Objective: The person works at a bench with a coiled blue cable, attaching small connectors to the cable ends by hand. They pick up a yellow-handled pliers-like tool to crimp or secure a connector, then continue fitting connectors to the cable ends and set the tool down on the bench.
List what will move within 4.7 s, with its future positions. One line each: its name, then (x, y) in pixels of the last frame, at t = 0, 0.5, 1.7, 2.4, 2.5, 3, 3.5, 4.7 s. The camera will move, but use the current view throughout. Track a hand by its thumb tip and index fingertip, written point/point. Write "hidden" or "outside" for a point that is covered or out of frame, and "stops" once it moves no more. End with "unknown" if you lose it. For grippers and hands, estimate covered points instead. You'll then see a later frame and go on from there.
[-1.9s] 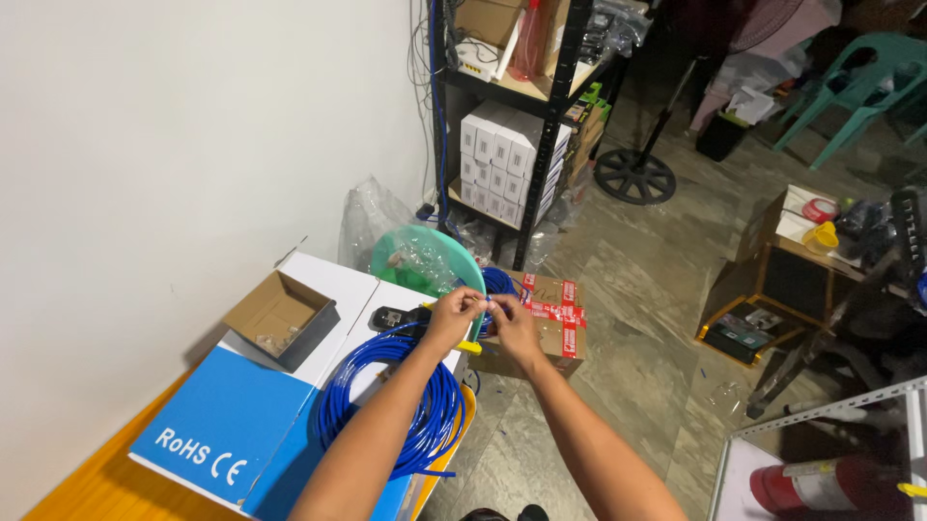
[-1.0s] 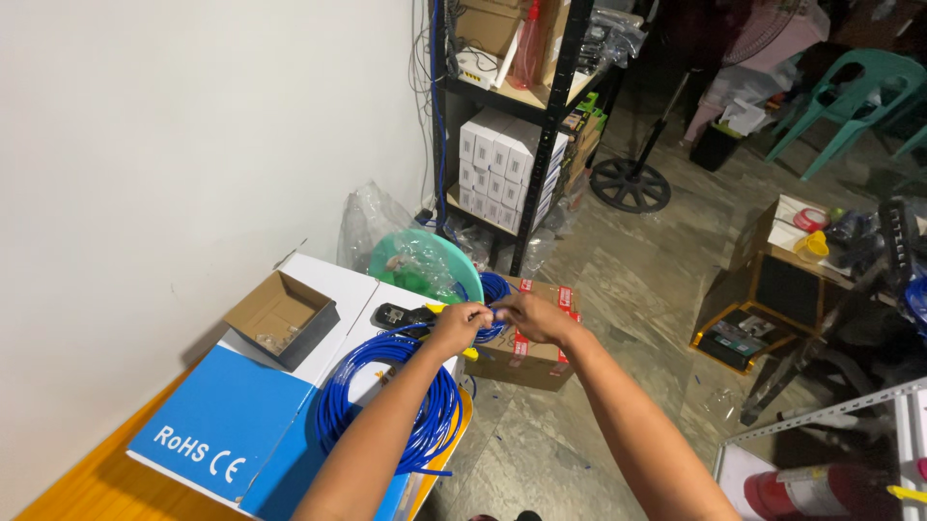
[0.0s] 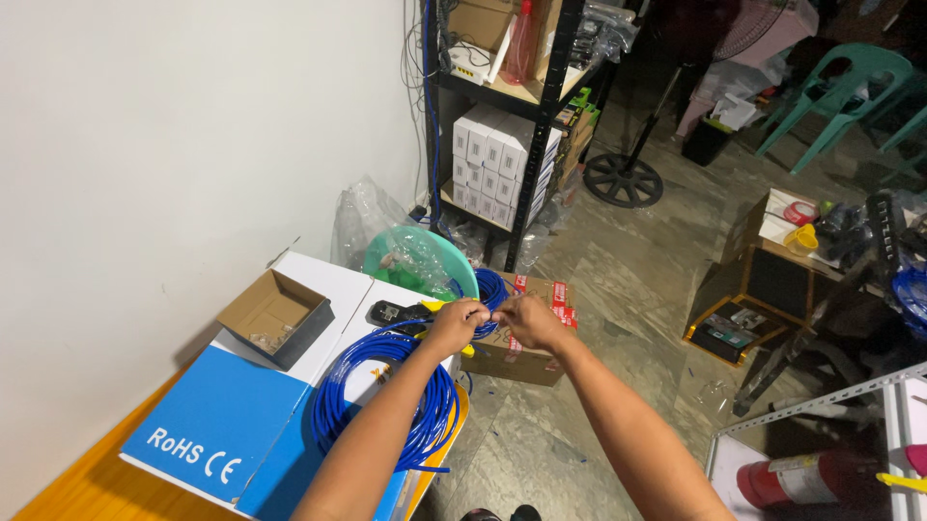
left hand: (486, 317)/(486, 314) (486, 318)/(485, 315) (484, 305)/(484, 300) stops
right hand: (496, 317)/(494, 317) (497, 322)/(498, 318) (492, 287)/(492, 285) (491, 306)/(492, 298) (496, 299)/(497, 297) (489, 300)/(486, 290) (486, 285)/(482, 293) (487, 303)/(487, 298)

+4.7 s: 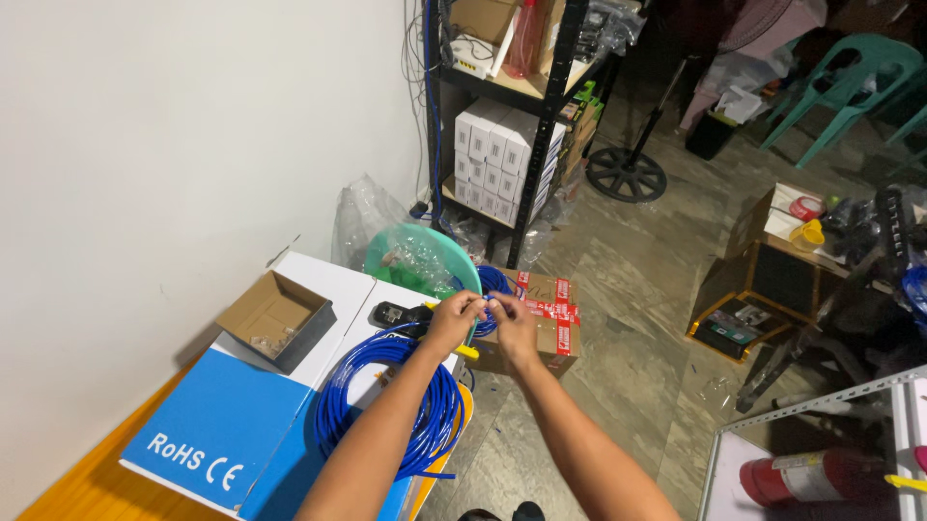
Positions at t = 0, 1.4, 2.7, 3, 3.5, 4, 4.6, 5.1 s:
left hand: (482, 303)/(484, 305) (489, 309)/(488, 308) (482, 308)/(480, 288) (484, 309)/(482, 279) (486, 309)/(489, 279) stops

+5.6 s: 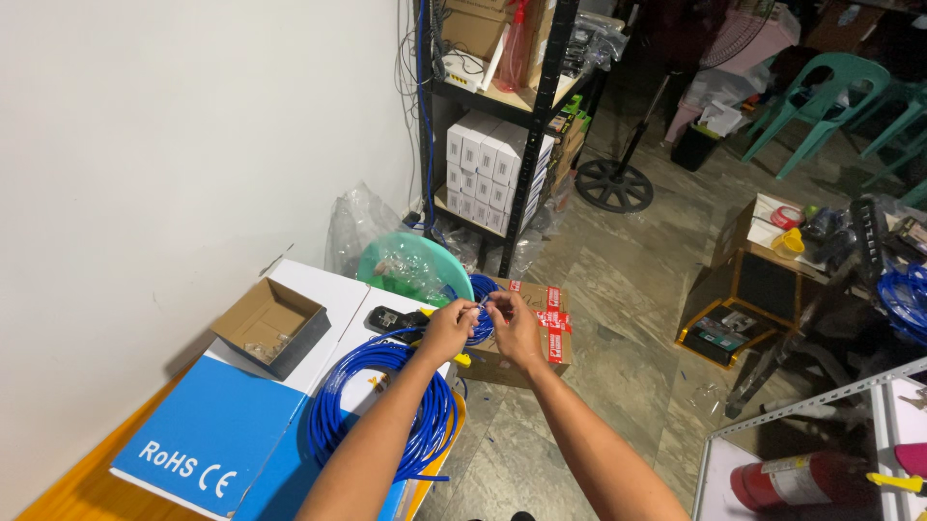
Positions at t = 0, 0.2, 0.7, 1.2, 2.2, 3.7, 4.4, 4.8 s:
yellow-handled crimping tool: (410, 326) (410, 326) (410, 326) (410, 326) (517, 326) (522, 316) (512, 324) (510, 323)
left hand: (477, 312)/(478, 308) (476, 314)/(481, 297) (476, 313)/(485, 304) (473, 307)/(477, 301) (485, 304)/(494, 293) (497, 322)/(500, 321) (496, 322)/(496, 323) (497, 326)/(495, 327)
right hand: (490, 307)/(494, 299) (488, 310)/(491, 306) (480, 318)/(475, 315) (457, 368)/(465, 311) (524, 347)/(508, 350) (522, 341)/(506, 336) (513, 354)/(505, 357) (508, 354)/(503, 356)

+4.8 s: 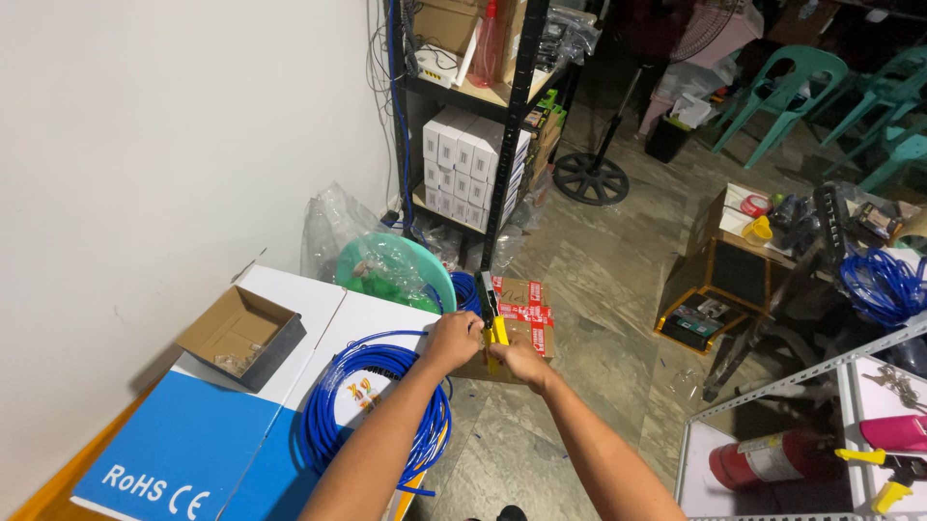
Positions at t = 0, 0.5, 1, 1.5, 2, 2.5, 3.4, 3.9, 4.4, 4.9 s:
yellow-handled crimping tool: (492, 320) (492, 320) (491, 320) (493, 319) (497, 316) (409, 317) (398, 327) stops
left hand: (480, 323)/(478, 325) (481, 323)/(476, 325) (481, 324)/(478, 327) (479, 324)/(478, 327) (474, 318)/(480, 320) (478, 298)/(482, 290) (466, 300)/(462, 287) (476, 312)/(481, 312) (482, 320)/(490, 318) (483, 320)/(487, 314)
right hand: (492, 351)/(487, 353) (490, 347)/(486, 346) (488, 345)/(486, 350) (486, 342)/(484, 348) (491, 345)/(507, 323) (440, 345)/(441, 314) (476, 307)/(469, 299) (498, 308)/(492, 301) stops

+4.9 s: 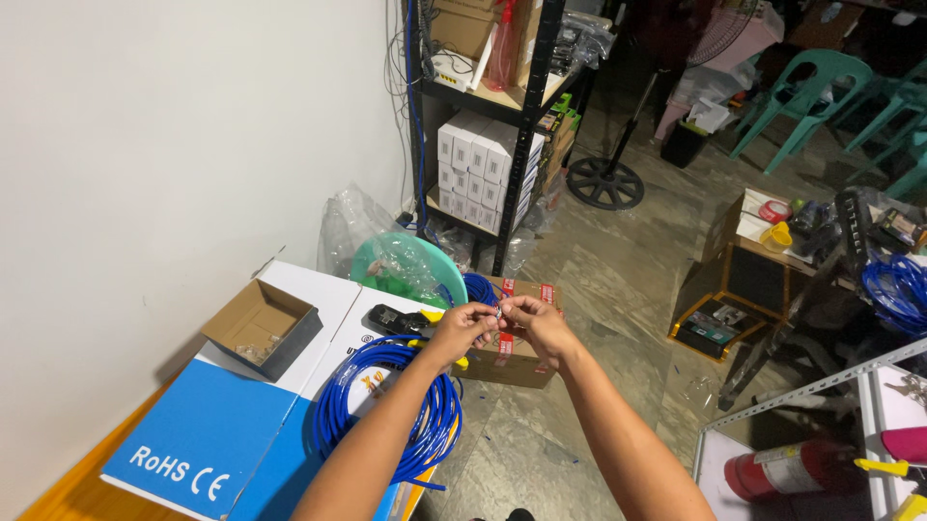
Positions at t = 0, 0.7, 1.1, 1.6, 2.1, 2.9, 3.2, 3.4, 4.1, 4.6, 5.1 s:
right hand: (508, 305)/(502, 306) (502, 309)/(499, 316) (499, 302)/(495, 305) (502, 309)/(502, 312) (499, 308)/(499, 311) (501, 312)/(501, 316) (504, 308)/(502, 313) (507, 303)/(496, 308) (501, 312)/(499, 315) (500, 310)/(497, 309) (500, 322)/(500, 324)

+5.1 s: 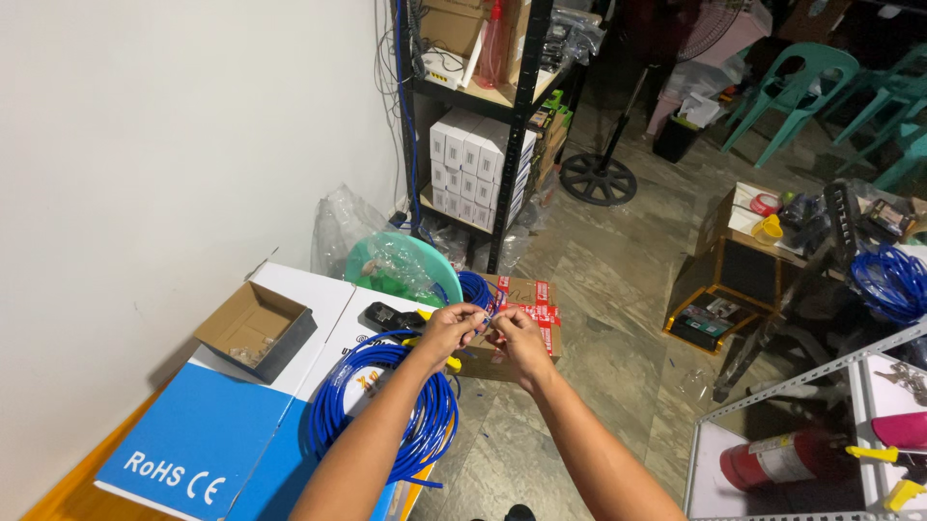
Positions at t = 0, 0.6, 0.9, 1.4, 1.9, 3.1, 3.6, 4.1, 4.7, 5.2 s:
left hand: (480, 316)/(484, 315) (483, 318)/(486, 316) (486, 323)/(488, 318) (485, 319)/(487, 318) (487, 322)/(490, 320) (487, 323)/(490, 319) (487, 323)/(489, 320) (486, 327)/(490, 323) (491, 331)/(492, 329) (485, 324)/(488, 322)

